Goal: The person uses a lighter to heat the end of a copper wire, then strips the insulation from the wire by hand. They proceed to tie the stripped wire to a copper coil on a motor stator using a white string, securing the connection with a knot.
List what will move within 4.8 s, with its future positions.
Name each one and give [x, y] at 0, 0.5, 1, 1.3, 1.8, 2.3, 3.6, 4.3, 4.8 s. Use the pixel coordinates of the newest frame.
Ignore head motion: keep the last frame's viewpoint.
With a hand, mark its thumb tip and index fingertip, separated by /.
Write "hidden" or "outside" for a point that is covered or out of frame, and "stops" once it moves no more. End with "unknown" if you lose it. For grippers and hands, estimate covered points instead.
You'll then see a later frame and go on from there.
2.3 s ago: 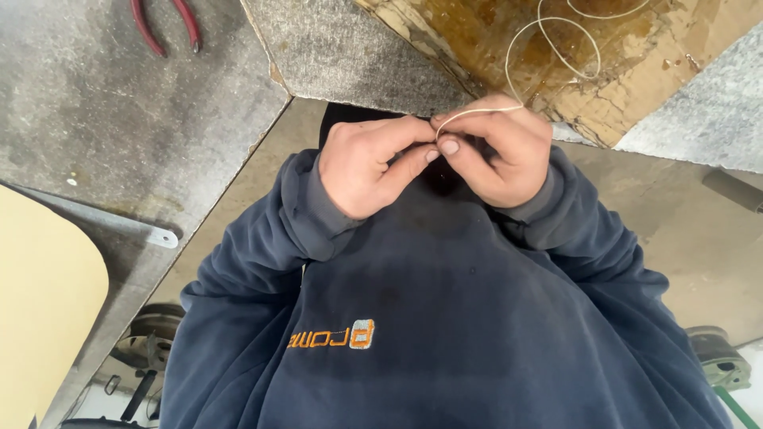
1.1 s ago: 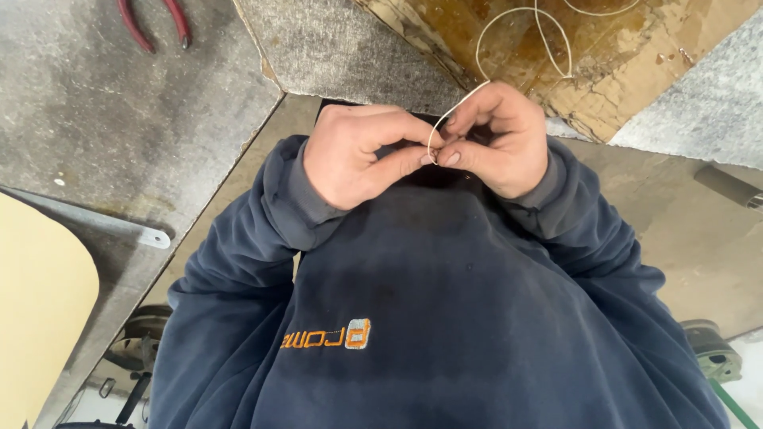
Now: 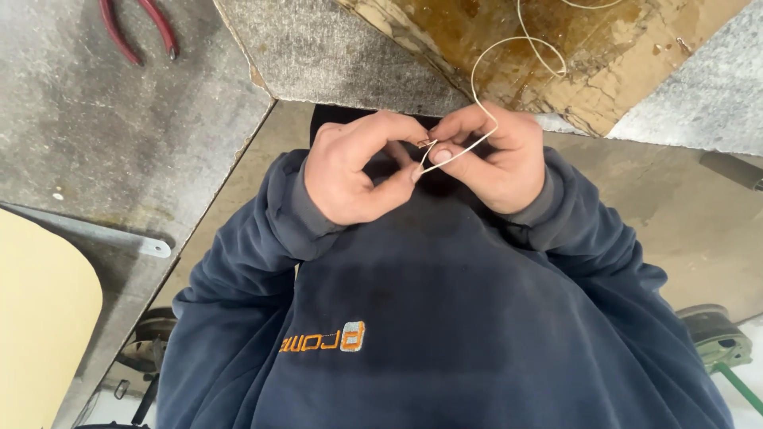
white string: [483, 107] [478, 83] [480, 102] [500, 107] [505, 114] [498, 111] [494, 116] [503, 114] [509, 110]
left hand: [417, 162]/[417, 142] [421, 153]/[412, 140] [419, 157]/[419, 144] [424, 152]/[421, 139] [430, 143]/[429, 132] [426, 139]/[431, 127] [419, 142]/[431, 130] [430, 139]/[432, 125] [427, 133]/[424, 119]
right hand: [438, 151]/[441, 137] [437, 156]/[434, 146] [445, 162]/[439, 156] [445, 158]/[438, 151] [448, 153]/[444, 146] [444, 145]/[446, 137] stops

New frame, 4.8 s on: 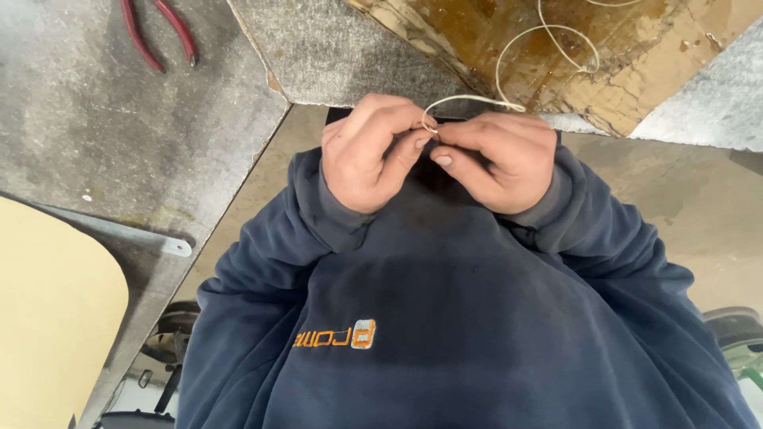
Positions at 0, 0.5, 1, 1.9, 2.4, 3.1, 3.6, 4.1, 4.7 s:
white string: [510, 105] [512, 110] [500, 114] [512, 111] [513, 106] [520, 107] [511, 93] [523, 68] [557, 58]
thin copper wire needle: hidden hidden [423, 125] [430, 161] [417, 175] [420, 157] [428, 165] [442, 159] [456, 170]
left hand: [428, 130]/[424, 116] [434, 137]/[433, 121] [416, 127]/[419, 121] [422, 158]/[430, 130] [416, 169]/[422, 150] [414, 162]/[423, 152] [430, 179]/[435, 157] [429, 169]/[443, 164] [437, 179]/[448, 168]
right hand: [438, 150]/[443, 136] [444, 148]/[440, 138] [436, 139]/[436, 124] [441, 147]/[443, 138] [447, 144]/[447, 139] [445, 158]/[440, 146] [448, 153]/[445, 151] [478, 137]/[473, 137] [536, 139]/[528, 141]

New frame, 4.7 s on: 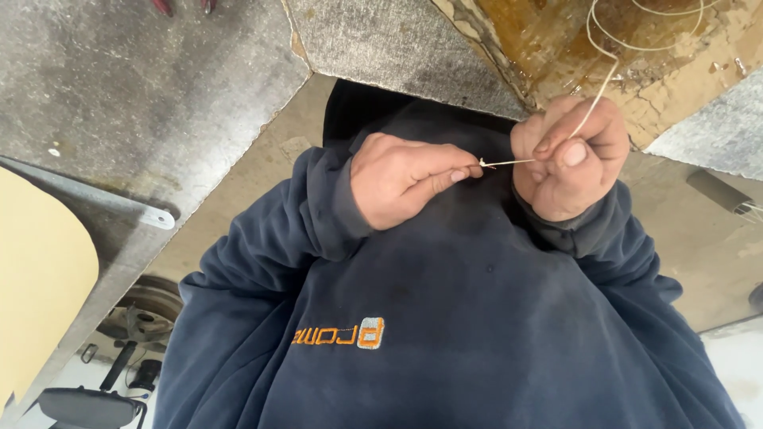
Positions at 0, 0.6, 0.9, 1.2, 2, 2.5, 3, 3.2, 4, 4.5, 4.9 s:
white string: [615, 62] [562, 110] [562, 116] [553, 126] [584, 146] [612, 161] [641, 156] [620, 153] [611, 161] [627, 141] [645, 145]
thin copper wire needle: [483, 166] [473, 180] [467, 189] [463, 194] [471, 186] [478, 190] [479, 185] [481, 186] [477, 191] [502, 163] [499, 160]
left hand: [462, 174]/[474, 163] [454, 177]/[449, 171] [447, 187]/[452, 180] [451, 199]/[452, 192] [455, 191]/[455, 185] [448, 196]/[464, 186] [446, 190]/[463, 179] [438, 186]/[468, 167] [426, 183]/[469, 162] [464, 183]/[472, 166] [471, 191]/[469, 211]
right hand: [575, 144]/[562, 144] [456, 179]/[465, 153] [460, 186]/[481, 180] [462, 200]/[487, 195] [505, 205]/[496, 188] [634, 179]/[571, 225] [655, 195]/[576, 212] [513, 215]/[512, 154] [489, 196]/[504, 186] [538, 170]/[540, 136] [487, 206]/[480, 175]

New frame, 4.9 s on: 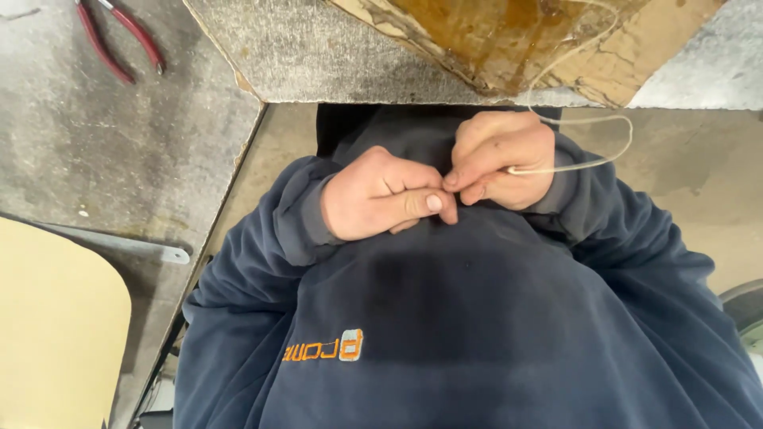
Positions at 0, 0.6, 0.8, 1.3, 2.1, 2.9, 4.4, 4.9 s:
white string: [614, 118] [647, 124] outside [627, 40] outside [744, 68] outside outside
thin copper wire needle: [468, 160] [465, 156] [537, 115] [528, 143] [659, 169] [698, 266] hidden outside
left hand: [442, 196]/[448, 213] [428, 182]/[436, 187] [401, 162]/[413, 155] [520, 158]/[502, 154] [584, 168]/[619, 142] [688, 309]/[661, 296] outside outside
right hand: [464, 207]/[452, 177] [518, 130]/[524, 130] [632, 111]/[627, 110] [536, 140]/[549, 134] outside/[752, 157] outside/[695, 236] unknown

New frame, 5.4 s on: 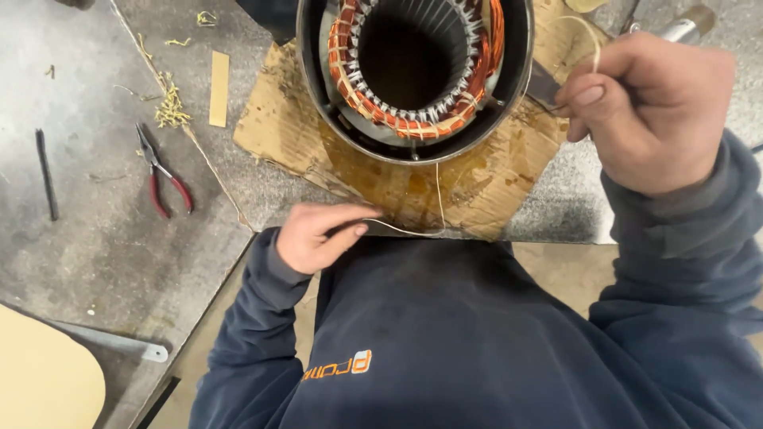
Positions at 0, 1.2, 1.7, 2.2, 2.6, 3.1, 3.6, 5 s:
white string: [442, 214] [424, 178] [440, 63] [430, 58] outside [412, 87] [406, 124] [384, 80]
thin copper wire needle: [558, 108] [434, 67] hidden hidden hidden hidden hidden hidden
left hand: [362, 226]/[372, 209] [411, 50]/[399, 34] unknown
right hand: [583, 67]/[576, 87] [477, 86]/[481, 72] [501, 75]/[507, 28] outside [459, 40]/[468, 11] [445, 160]/[451, 155] [437, 202]/[478, 105] [360, 211]/[336, 212]

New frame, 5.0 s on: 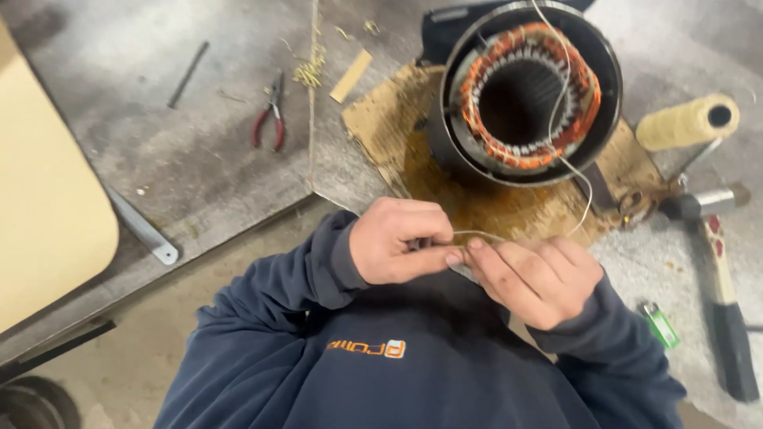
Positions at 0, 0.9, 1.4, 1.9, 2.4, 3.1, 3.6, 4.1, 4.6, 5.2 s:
white string: [584, 179] [580, 184] [562, 183] [563, 188] [560, 189] [560, 185] [566, 182] [565, 180] [572, 186] [557, 184]
left hand: [452, 258]/[443, 250] [451, 245]/[448, 232] [439, 242]/[429, 239] [440, 238]/[430, 239] [448, 234]/[437, 235] [456, 244]/[447, 243] [453, 237]/[457, 234] [465, 241]/[473, 221] [468, 238]/[480, 220] [456, 233]/[462, 232]
right hand: [480, 250]/[479, 239] [469, 233]/[481, 228] [464, 232]/[469, 225] [464, 231]/[463, 219] [456, 249]/[464, 229] [467, 248]/[471, 236] [474, 235]/[472, 229] [475, 241]/[490, 232] [478, 233]/[492, 224] [468, 242]/[479, 229]

